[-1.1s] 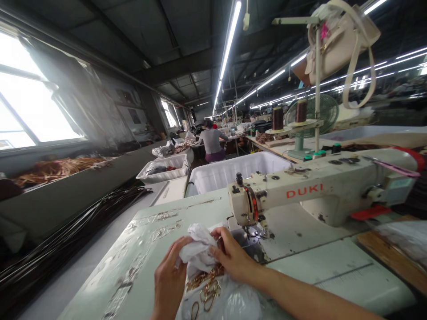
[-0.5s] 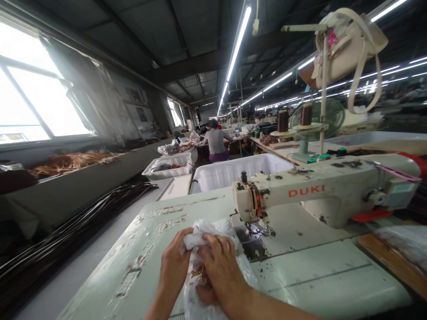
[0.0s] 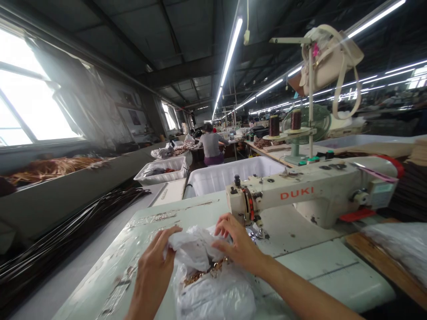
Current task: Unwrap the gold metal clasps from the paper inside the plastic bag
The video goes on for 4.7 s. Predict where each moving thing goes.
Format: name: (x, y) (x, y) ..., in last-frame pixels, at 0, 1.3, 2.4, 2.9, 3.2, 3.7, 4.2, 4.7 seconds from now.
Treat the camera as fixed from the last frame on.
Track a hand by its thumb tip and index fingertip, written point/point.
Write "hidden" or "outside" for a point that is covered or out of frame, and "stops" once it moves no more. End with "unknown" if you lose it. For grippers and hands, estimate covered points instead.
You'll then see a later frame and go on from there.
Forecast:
white tissue paper sheet: (195, 247) (185, 260) (184, 259) (187, 260) (184, 262) (183, 260) (180, 253) (182, 250)
left hand: (174, 244)/(181, 232) (177, 240)/(183, 235) (182, 229)/(181, 233) (186, 245)/(184, 248) (186, 241)/(183, 248) (183, 234)/(179, 237) (178, 228)/(175, 231) (180, 223)/(176, 230)
right hand: (211, 248)/(215, 237) (193, 282)/(197, 253) (184, 275)/(197, 248) (194, 247)/(197, 252) unknown

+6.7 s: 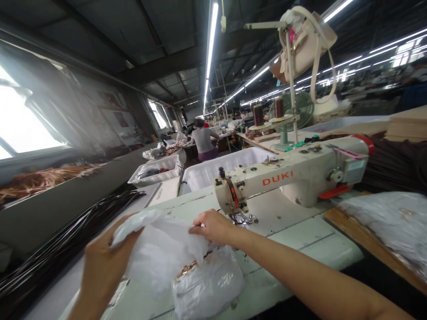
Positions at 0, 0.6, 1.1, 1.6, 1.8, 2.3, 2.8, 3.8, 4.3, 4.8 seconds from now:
white tissue paper sheet: (160, 246) (161, 241) (149, 256) (163, 253) (165, 260) hidden hidden (157, 299) hidden hidden
white tissue paper sheet: hidden hidden hidden hidden hidden hidden (187, 241) (185, 240) (182, 243) (179, 247)
left hand: (146, 226)/(141, 218) (145, 227)/(144, 220) (143, 246)/(144, 238) (148, 244)/(143, 255) (143, 246)/(141, 255) unknown
right hand: (189, 231)/(197, 235) (193, 223)/(195, 232) (184, 238)/(174, 237) (193, 216)/(193, 223) (192, 213)/(195, 221) (178, 246)/(173, 246) (195, 241)/(195, 239) (190, 246)/(188, 240) (193, 232)/(190, 228) (190, 229)/(190, 229)

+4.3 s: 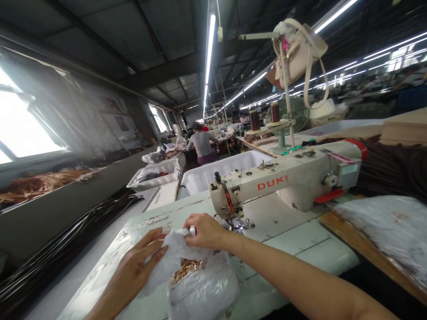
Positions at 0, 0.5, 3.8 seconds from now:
left hand: (165, 251)/(169, 245) (163, 251)/(160, 229) (164, 227)/(159, 226)
right hand: (188, 238)/(185, 234) (185, 235)/(185, 235) (208, 238)/(212, 234)

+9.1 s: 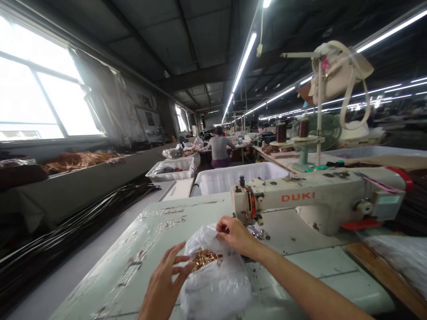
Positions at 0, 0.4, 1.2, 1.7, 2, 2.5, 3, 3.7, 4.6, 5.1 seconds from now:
white tissue paper sheet: (206, 240) (214, 235) (213, 229) (212, 235) (210, 233) (207, 237) (209, 236) (205, 233) (201, 219) (190, 224)
left hand: (192, 269)/(187, 253) (204, 236)/(205, 238) (201, 226)/(205, 221) (199, 234)/(204, 216) (204, 226)/(203, 231) (200, 227)/(193, 224) (197, 222)/(198, 217) (196, 211)/(196, 214) unknown
right hand: (216, 236)/(218, 235) (221, 229)/(221, 226) (218, 233)/(218, 227) (214, 226)/(208, 225) (219, 228)/(210, 220) (223, 226)/(217, 226) (215, 218)/(212, 222) (218, 274)/(214, 266) (215, 222)/(222, 228) (211, 238)/(209, 228)

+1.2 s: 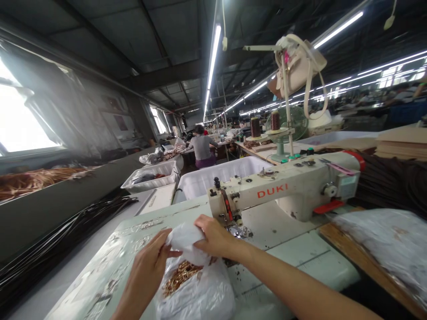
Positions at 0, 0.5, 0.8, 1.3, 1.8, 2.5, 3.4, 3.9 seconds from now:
white tissue paper sheet: (188, 242) (187, 248) (184, 247) (182, 252) (183, 250) (180, 247) (172, 234) (159, 242)
left hand: (173, 242)/(179, 234) (171, 252)/(177, 229) (175, 242)/(177, 246) (171, 243)/(165, 240) (167, 238)/(171, 232) (167, 225)/(169, 228) unknown
right hand: (195, 245)/(195, 238) (189, 238)/(182, 238) (194, 239)/(185, 232) (200, 235)/(193, 237) (189, 229)/(187, 234) (196, 292)/(192, 282) (190, 234)/(198, 238) (185, 253)/(184, 241)

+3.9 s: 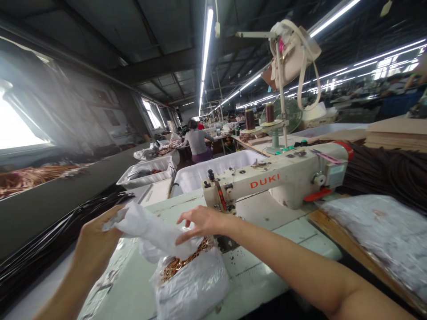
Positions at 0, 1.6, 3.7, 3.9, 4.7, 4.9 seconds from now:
white tissue paper sheet: hidden hidden (168, 286) (174, 278) (171, 267) (175, 252)
right hand: (180, 242)/(179, 231) (180, 254)/(183, 242) (186, 274)/(182, 274) (186, 270)/(182, 270) (181, 256)/(176, 256) (182, 243)/(177, 245)

